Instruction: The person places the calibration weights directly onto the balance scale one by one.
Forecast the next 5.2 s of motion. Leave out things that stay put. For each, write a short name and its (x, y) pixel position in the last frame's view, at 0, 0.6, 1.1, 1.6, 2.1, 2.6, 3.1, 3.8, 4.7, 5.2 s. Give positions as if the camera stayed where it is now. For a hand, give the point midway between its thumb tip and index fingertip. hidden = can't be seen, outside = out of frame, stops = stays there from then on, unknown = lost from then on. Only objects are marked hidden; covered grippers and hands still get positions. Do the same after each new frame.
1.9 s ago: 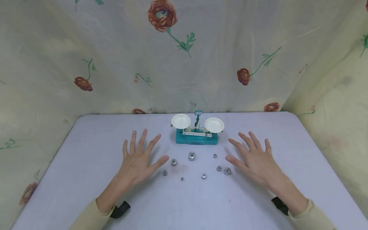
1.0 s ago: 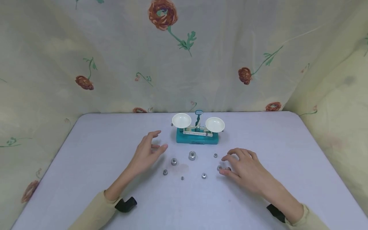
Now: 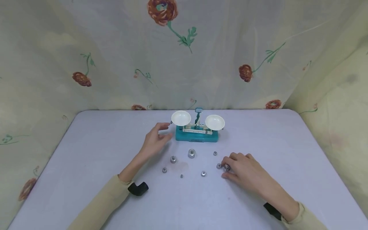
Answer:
medium-large silver calibration weight: (227, 168) (227, 168) (227, 168) (227, 169) (227, 168) (228, 163) (226, 152) (221, 133) (218, 119) (214, 119)
left hand: (176, 128) (180, 126) (183, 127) stops
right hand: (224, 167) (224, 168) (224, 167) (225, 167) (226, 168) (227, 163) (224, 153) (219, 134) (215, 121) (211, 121)

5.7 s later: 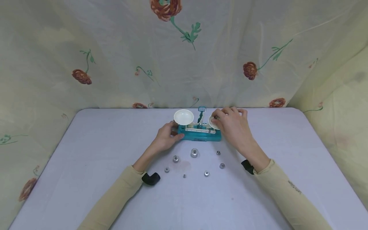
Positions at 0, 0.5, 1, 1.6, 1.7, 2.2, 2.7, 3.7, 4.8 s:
right hand: (214, 120) (214, 119) (215, 118) (217, 121) (217, 122) (218, 129) (220, 135) (218, 148) (219, 151)

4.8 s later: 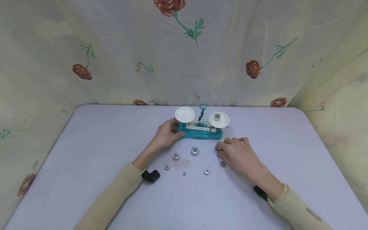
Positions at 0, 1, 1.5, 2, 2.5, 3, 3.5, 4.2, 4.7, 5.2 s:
small silver calibration weight: (219, 150) (218, 150) (218, 146) (219, 143) (219, 134) (219, 130) (218, 123) stops
right hand: (220, 150) (219, 150) (219, 147) (219, 144) (219, 136) (218, 131) (218, 124) stops

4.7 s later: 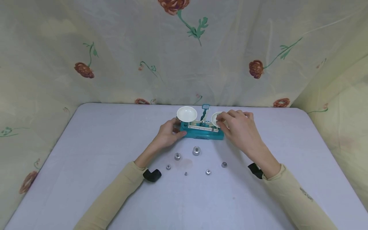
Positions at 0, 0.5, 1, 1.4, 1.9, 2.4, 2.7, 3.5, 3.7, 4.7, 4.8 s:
right hand: (220, 123) (220, 122) (220, 124) (218, 128) (213, 134) (208, 141) (206, 146) (201, 149) (199, 149) stops

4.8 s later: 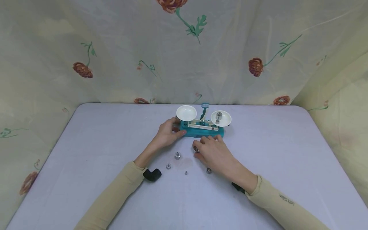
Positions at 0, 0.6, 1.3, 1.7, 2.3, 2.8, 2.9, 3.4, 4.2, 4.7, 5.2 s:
largest silver calibration weight: (197, 149) (197, 150) (204, 146) (209, 140) (216, 130) (223, 120) (223, 118) stops
right hand: (198, 150) (199, 150) (206, 146) (209, 141) (215, 130) (222, 121) (223, 119) (226, 116) stops

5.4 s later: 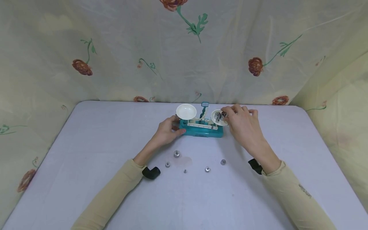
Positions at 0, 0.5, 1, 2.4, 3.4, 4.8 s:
medium-small silver calibration weight: (207, 169) (207, 169) (207, 169) (207, 169) (207, 169) (205, 158)
right hand: (226, 115) (226, 116) (222, 122) (206, 152) (206, 161) (208, 158)

